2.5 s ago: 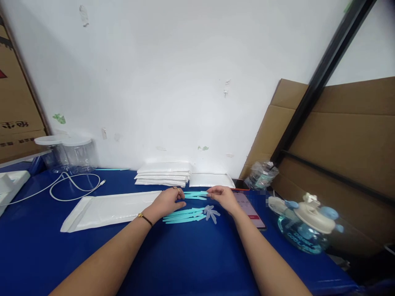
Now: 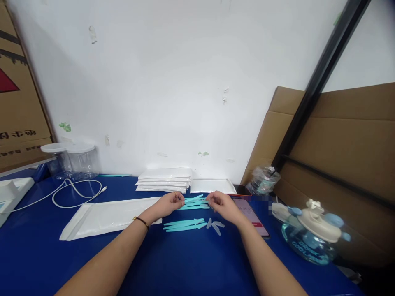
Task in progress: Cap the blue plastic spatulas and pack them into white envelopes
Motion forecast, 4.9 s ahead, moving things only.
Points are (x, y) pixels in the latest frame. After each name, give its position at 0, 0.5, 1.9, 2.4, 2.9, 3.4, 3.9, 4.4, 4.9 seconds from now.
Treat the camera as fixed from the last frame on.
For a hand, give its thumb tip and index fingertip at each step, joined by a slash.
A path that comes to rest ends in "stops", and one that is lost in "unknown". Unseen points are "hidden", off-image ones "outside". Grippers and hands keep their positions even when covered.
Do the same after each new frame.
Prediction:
blue plastic spatula: hidden hidden (185, 220) (185, 220) (185, 220) (190, 216) (194, 202) (194, 203) hidden
clear plastic cap: (217, 229) (217, 229) (217, 229) (217, 229) (217, 229) (217, 229) (217, 229) (217, 229) (201, 234)
clear plastic cap: (218, 224) (218, 224) (218, 224) (218, 224) (218, 224) (215, 224) (207, 198) (201, 202) hidden
left hand: (186, 203)/(184, 203) (188, 203)/(185, 205) (185, 206)/(185, 208) (187, 205)/(185, 207) (188, 207)/(186, 202) (183, 215)/(181, 216) (187, 205)/(184, 207) (189, 204)/(186, 202) (186, 218)/(184, 218)
right hand: (209, 202)/(207, 202) (211, 193)/(212, 196) (211, 202)/(209, 202) (210, 200)/(207, 199) (205, 202)/(203, 200) (220, 228)/(217, 224) (211, 195)/(212, 195) (204, 201)/(204, 200) (209, 237)/(206, 230)

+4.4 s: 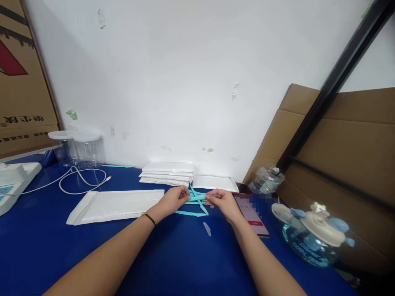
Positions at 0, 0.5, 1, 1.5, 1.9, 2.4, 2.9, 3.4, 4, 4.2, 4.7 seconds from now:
bunch of blue plastic spatulas: (197, 198) (197, 198) (197, 198) (197, 198) (197, 198) (197, 198) (191, 203) (197, 211) (198, 211) (199, 202) (199, 219)
blue plastic spatula: (190, 214) (192, 213) (192, 210) (196, 199) (197, 198) (196, 205) hidden hidden hidden hidden hidden
clear plastic cap: (207, 229) (207, 229) (204, 227) (211, 197) (210, 196) (205, 202) hidden hidden hidden hidden hidden
left hand: (192, 198)/(189, 197) (188, 212)/(186, 211) (182, 210)/(185, 210) (189, 204)/(188, 204) (189, 203)/(188, 203) (188, 206)/(189, 208) (190, 215)/(192, 194) (196, 216)/(194, 208) (199, 219)/(195, 209) (206, 206)/(204, 205) (213, 213)/(209, 222)
right hand: (207, 196)/(206, 195) (210, 232)/(207, 225) (213, 232)/(207, 229) (213, 197)/(217, 195) (212, 197)/(216, 195) (206, 204)/(208, 203) (196, 210)/(194, 199) (203, 216)/(196, 209) (205, 216)/(198, 206) (210, 205)/(196, 192) (189, 194)/(189, 197)

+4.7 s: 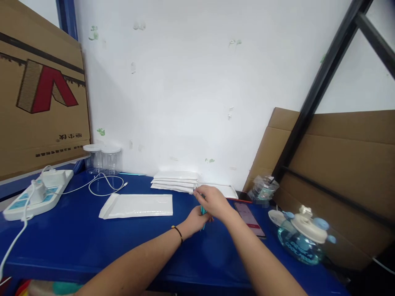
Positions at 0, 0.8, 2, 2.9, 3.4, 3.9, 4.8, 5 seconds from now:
white padded envelope: (137, 206) (137, 206) (189, 195) (209, 208) (212, 202) (214, 198) (216, 195) (216, 202)
bunch of blue plastic spatulas: (203, 213) (231, 216) (217, 215) (242, 195) (234, 169) (237, 164) hidden hidden
left hand: (215, 212)/(212, 219) (188, 240)/(199, 205) (177, 175)/(188, 184) (200, 192)/(208, 193) (190, 205)/(200, 213) (197, 208)/(207, 214) (203, 209)/(207, 217) (202, 211)/(204, 223)
right hand: (195, 193)/(195, 197) (226, 202)/(226, 210) (213, 218)/(208, 210) (229, 185)/(221, 193) (224, 165)/(221, 167) (220, 162)/(219, 166) (240, 174)/(224, 164) (225, 196)/(217, 172)

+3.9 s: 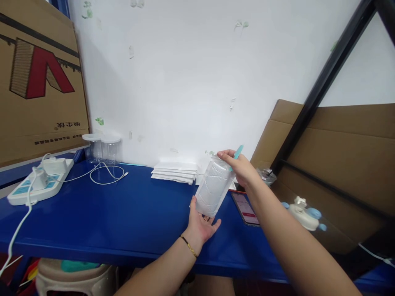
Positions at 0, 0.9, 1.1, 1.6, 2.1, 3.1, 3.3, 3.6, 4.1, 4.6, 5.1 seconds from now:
white padded envelope: (214, 187) (216, 184) (215, 191) (210, 188) (226, 168) (221, 179) stops
white padded envelope: hidden hidden hidden (176, 162) (176, 162) (173, 164) (173, 179) (180, 191) (190, 182) (193, 181) (185, 178)
left hand: (196, 196)/(205, 202) (202, 198)/(205, 205) (201, 200)/(203, 210) (196, 198)/(195, 205) (186, 185)/(192, 190) (176, 175)/(177, 178) (170, 173)/(170, 172) (173, 176)/(172, 175) (187, 165)/(183, 163) (191, 164)/(185, 160) (177, 159)/(175, 158)
right hand: (220, 152)/(219, 157) (240, 164)/(224, 155) (224, 185)/(217, 162) (232, 179)/(228, 164) (246, 162)/(243, 165) (195, 166)/(193, 165) (201, 186)/(195, 182) (198, 212)/(195, 195) (203, 223)/(207, 188) (201, 214)/(207, 185) (206, 205)/(204, 191)

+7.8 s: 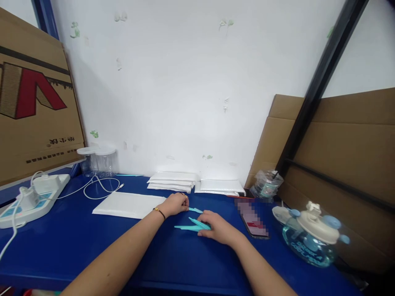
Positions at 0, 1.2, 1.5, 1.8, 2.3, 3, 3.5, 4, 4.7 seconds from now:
bunch of blue plastic spatulas: (196, 225) (191, 218) stops
blue plastic spatula: (194, 210) (195, 201) (195, 200) (195, 200) hidden hidden hidden hidden hidden
blue plastic spatula: hidden (193, 217) (196, 212) (192, 202) hidden hidden hidden hidden hidden
blue plastic spatula: hidden hidden hidden (185, 223) (195, 218) hidden hidden hidden hidden
blue plastic spatula: hidden hidden hidden hidden (187, 225) (197, 217) (193, 205) hidden hidden
blue plastic spatula: hidden hidden hidden hidden hidden (194, 228) (195, 227) (196, 206) hidden
blue plastic spatula: hidden hidden hidden hidden hidden (199, 233) (199, 233) (199, 233) (200, 217)
left hand: (188, 210)/(188, 209) (194, 204)/(192, 203) (193, 212)/(192, 211) (190, 204)/(191, 198) (191, 217)/(190, 217) (194, 218)/(192, 218) (193, 204)/(192, 203) (191, 206)/(190, 207) (196, 219)/(197, 219)
right hand: (198, 235)/(199, 228) (202, 214)/(200, 209) (202, 214)/(204, 212) (210, 206)/(212, 206) (201, 220)/(203, 218) (202, 220)/(204, 219) (211, 225)/(211, 220) (212, 211)/(213, 212) (209, 219)/(209, 219)

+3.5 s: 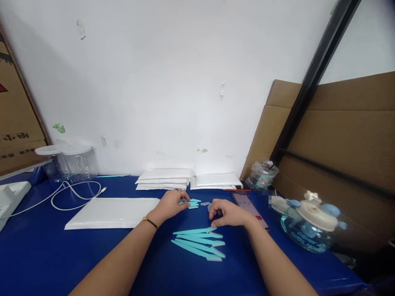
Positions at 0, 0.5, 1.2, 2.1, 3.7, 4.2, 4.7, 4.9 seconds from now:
blue plastic spatula: (194, 231) (194, 206) hidden hidden hidden hidden hidden hidden
blue plastic spatula: (199, 236) (199, 236) (199, 218) hidden hidden hidden hidden hidden
blue plastic spatula: (202, 241) (202, 241) (202, 241) (203, 225) (188, 201) (189, 202) (189, 202) (195, 202)
left hand: (190, 205)/(189, 203) (188, 207)/(187, 207) (195, 221)/(195, 220) (198, 223)/(196, 220) (183, 201)/(183, 203) (184, 202)/(184, 203) (184, 203)/(187, 200) (193, 216)/(193, 215)
right hand: (212, 226)/(211, 220) (211, 209)/(212, 210) (209, 219)/(209, 219) (214, 230)/(212, 228) unknown

